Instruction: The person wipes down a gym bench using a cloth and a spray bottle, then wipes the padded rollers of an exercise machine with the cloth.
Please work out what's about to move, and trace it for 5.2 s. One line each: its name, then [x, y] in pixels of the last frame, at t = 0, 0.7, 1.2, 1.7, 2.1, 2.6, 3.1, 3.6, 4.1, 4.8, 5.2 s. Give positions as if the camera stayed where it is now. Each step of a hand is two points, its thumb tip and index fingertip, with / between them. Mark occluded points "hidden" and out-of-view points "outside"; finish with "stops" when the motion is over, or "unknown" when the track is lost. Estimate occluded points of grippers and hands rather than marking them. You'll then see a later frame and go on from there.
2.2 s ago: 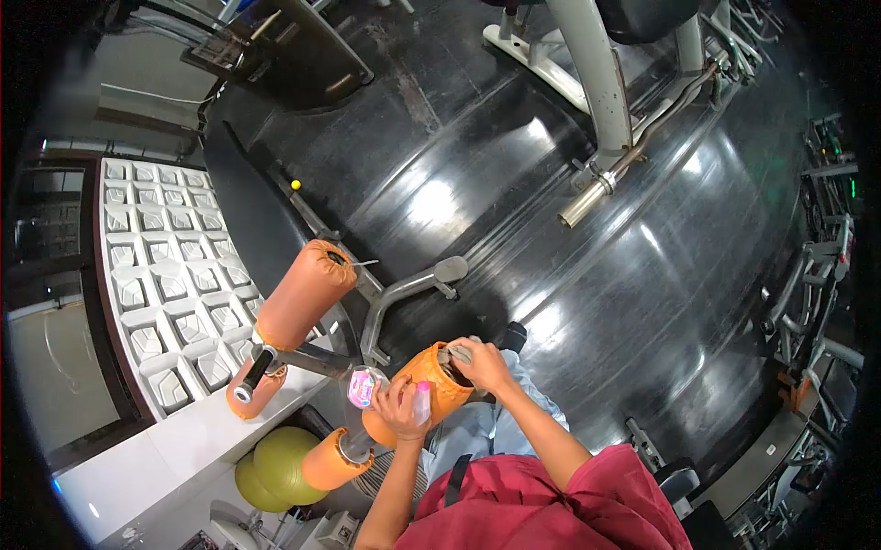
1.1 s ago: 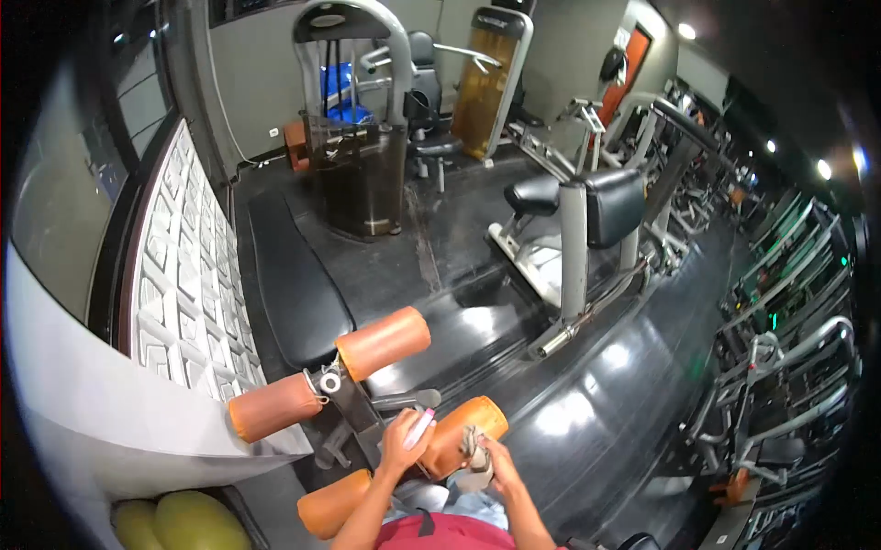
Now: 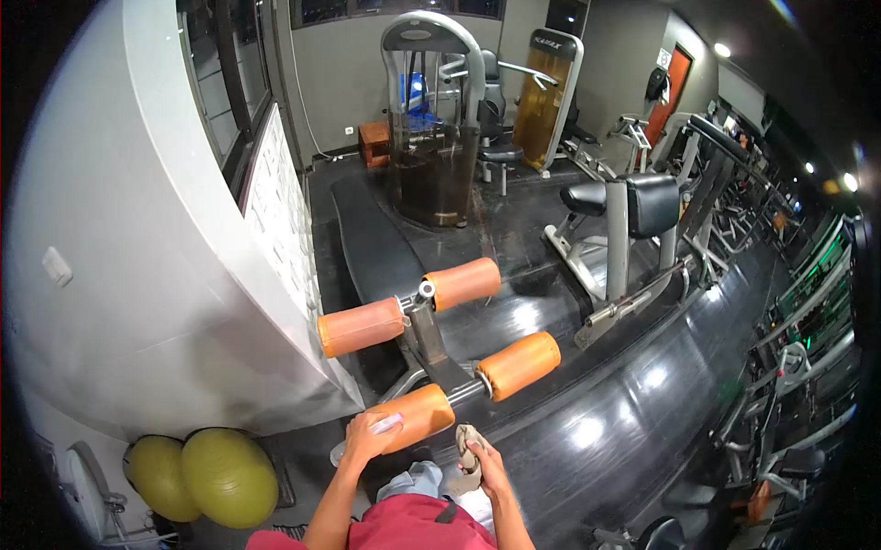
pink and white spray bottle: [383, 426] [370, 449] [343, 418] [373, 408] [372, 409] [362, 418] [359, 429] [359, 428] [359, 424] [358, 416] [361, 407]
gray-beige cloth: [467, 456] [471, 481] [425, 444] [421, 439] [422, 441] [452, 435] [385, 432] [394, 423] [413, 413] [410, 412] [427, 407]
left hand: [402, 421]/[393, 417] [389, 444]/[379, 438] [361, 413]/[355, 414] [390, 408]/[382, 409] [388, 410]/[382, 411] [381, 425]/[373, 415] [381, 434]/[369, 415] [379, 430]/[367, 420] [379, 427]/[366, 421] [374, 415]/[365, 418] [374, 414]/[369, 407]
right hand: [469, 437]/[463, 430] [479, 462]/[472, 452] [431, 424]/[429, 419] [435, 423]/[437, 421] [437, 424]/[437, 423] [452, 425]/[465, 418] [380, 443]/[383, 421] [396, 424]/[398, 407] [406, 418]/[411, 402] [402, 420]/[408, 401] [418, 415]/[423, 400]

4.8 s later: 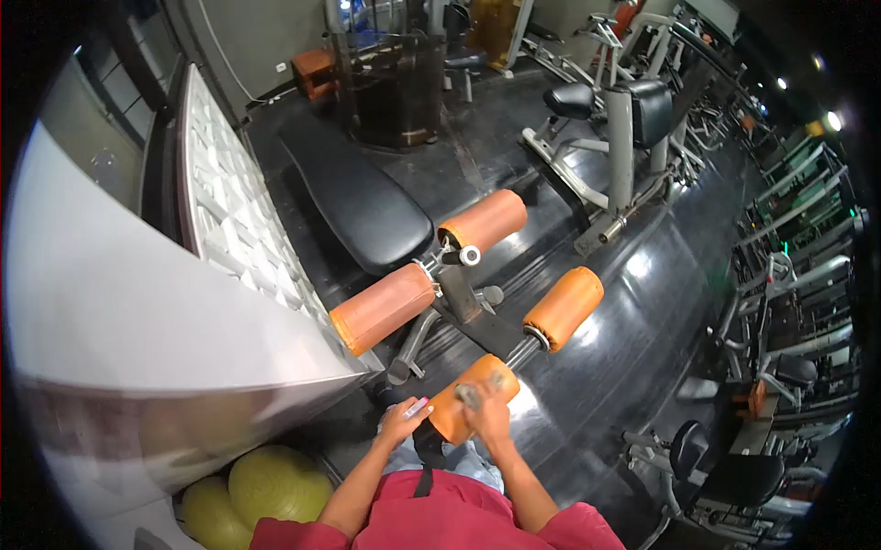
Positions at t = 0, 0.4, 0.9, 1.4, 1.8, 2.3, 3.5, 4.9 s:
pink and white spray bottle: [413, 410] [414, 400] [428, 426] [428, 420] [427, 417] [420, 412] [418, 412] [408, 402]
gray-beige cloth: [474, 393] [495, 387] [466, 418] [470, 419] [516, 376] [481, 398] [463, 413] [493, 386]
left hand: [432, 405]/[419, 408] [433, 405]/[421, 396] [452, 434]/[438, 409] [452, 422]/[436, 402] [449, 419]/[436, 403] [442, 413]/[432, 398] [434, 410]/[429, 400] [429, 398]/[423, 386]
right hand: [467, 404]/[467, 382] [488, 398]/[488, 380] [465, 427]/[463, 406] [466, 429]/[466, 410] [506, 387]/[510, 369] [476, 408]/[479, 389] [462, 422]/[459, 402] [489, 394]/[492, 374]

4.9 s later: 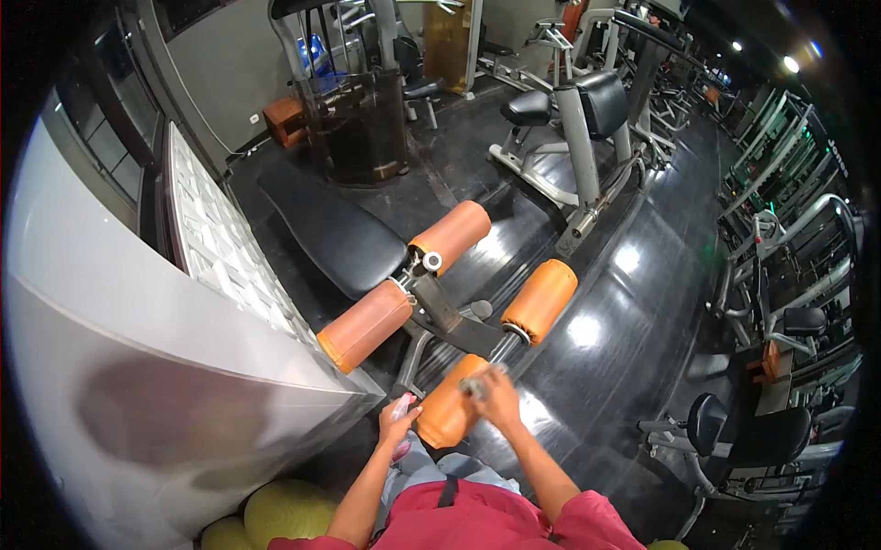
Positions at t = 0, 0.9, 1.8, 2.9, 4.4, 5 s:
pink and white spray bottle: [401, 412] [414, 424] [404, 418] [411, 426] [407, 410] [409, 421]
gray-beige cloth: [478, 385] [465, 398] [451, 412] [441, 426] [470, 391] [458, 422]
left hand: [420, 406]/[414, 396] [439, 427]/[425, 406] [422, 408]/[419, 403] [432, 421]/[422, 407] [426, 408]/[423, 399] [424, 410]/[419, 404]
right hand: [476, 393]/[475, 373] [461, 404]/[461, 382] [451, 420]/[448, 400] [445, 433]/[440, 413] [468, 402]/[468, 380] [459, 434]/[451, 412]

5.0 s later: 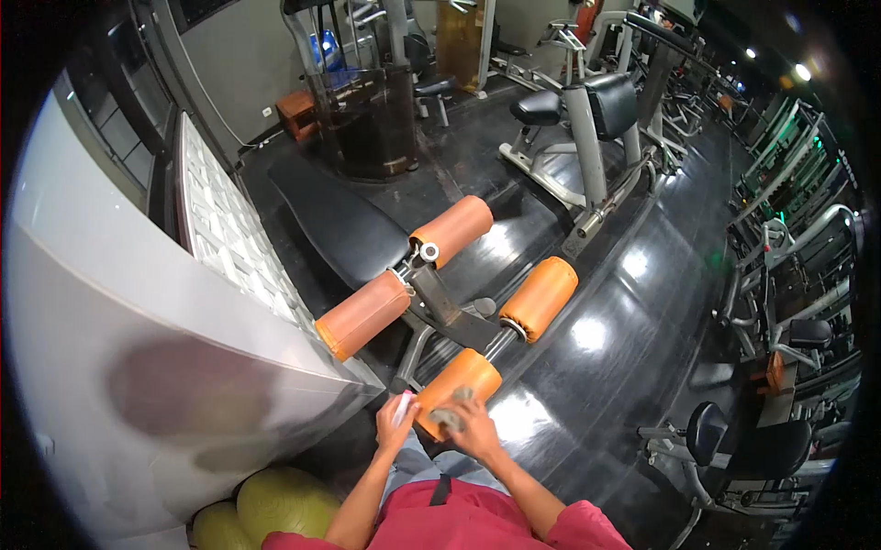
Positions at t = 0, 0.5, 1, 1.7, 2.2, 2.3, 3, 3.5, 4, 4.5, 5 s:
pink and white spray bottle: [401, 411] [408, 420] [398, 412] [394, 402] [401, 398] [400, 397] [396, 402] [400, 401] [396, 402] [367, 402] [347, 358]
gray-beige cloth: [449, 414] [452, 421] [492, 388] [411, 451] [400, 438] [399, 435] [408, 451] [403, 436] [408, 454] [421, 439] [428, 360]
left hand: [416, 401]/[412, 395] [432, 418]/[418, 404] [423, 403]/[414, 395] [420, 405]/[413, 391] [425, 410]/[416, 397] [424, 407]/[415, 397] [421, 404]/[415, 397] [421, 404]/[414, 399] [414, 399]/[410, 397] [383, 392]/[372, 398] [358, 340]/[355, 353]
right hand: [449, 427]/[442, 404] [449, 430]/[447, 408] [485, 394]/[494, 377] [412, 438]/[410, 433] [414, 416]/[412, 412] [415, 413]/[413, 408] [429, 439]/[422, 432] [430, 410]/[421, 406] [428, 437]/[418, 431] [423, 424]/[418, 424] [429, 345]/[426, 340]

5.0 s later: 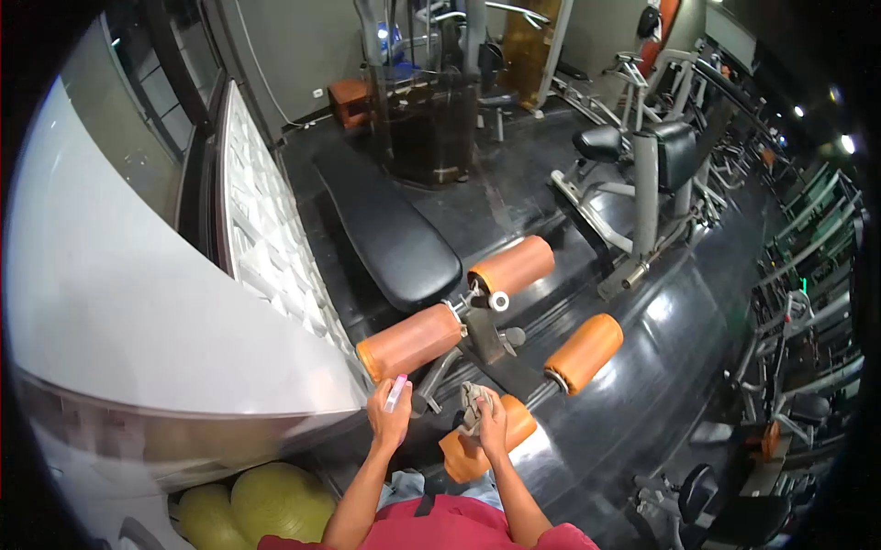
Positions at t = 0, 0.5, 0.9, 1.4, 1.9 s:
pink and white spray bottle: [394, 396] [399, 387] [394, 400] [392, 406] [403, 414]
gray-beige cloth: [475, 407] [483, 378] [476, 346] [389, 355] [409, 341]
left hand: [409, 379]/[402, 390] [410, 370]/[406, 379] [404, 385]/[399, 387] [393, 385]/[380, 377] [408, 393]/[394, 385]
right hand: [479, 393]/[475, 385] [489, 362]/[483, 357] [471, 349]/[474, 331] [391, 364]/[381, 344] [409, 349]/[402, 331]

